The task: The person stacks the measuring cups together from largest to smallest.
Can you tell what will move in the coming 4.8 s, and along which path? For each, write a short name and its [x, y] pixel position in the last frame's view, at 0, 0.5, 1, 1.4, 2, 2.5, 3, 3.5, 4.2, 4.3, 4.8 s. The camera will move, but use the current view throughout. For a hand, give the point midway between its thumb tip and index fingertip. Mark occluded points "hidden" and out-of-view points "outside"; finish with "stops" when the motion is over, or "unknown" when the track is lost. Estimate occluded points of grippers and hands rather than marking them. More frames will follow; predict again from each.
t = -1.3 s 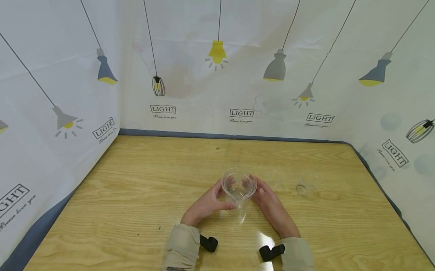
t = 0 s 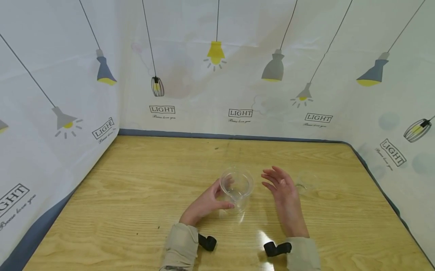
right hand: [275, 171] [296, 171] [322, 175] [335, 180] [340, 184] [326, 181] [321, 179] [316, 176] [310, 176] stops

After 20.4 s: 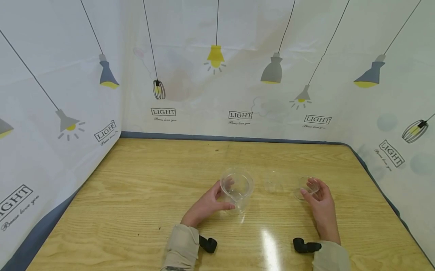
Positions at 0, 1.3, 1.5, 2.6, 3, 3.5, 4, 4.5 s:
medium-small clear measuring cup: [306, 189] [306, 189] [305, 189] [304, 185] [304, 185] [302, 184] [303, 182] [300, 179]
right hand: [304, 181] [303, 181] [304, 181] [303, 177] [302, 176] [301, 176] [301, 173] [299, 170]

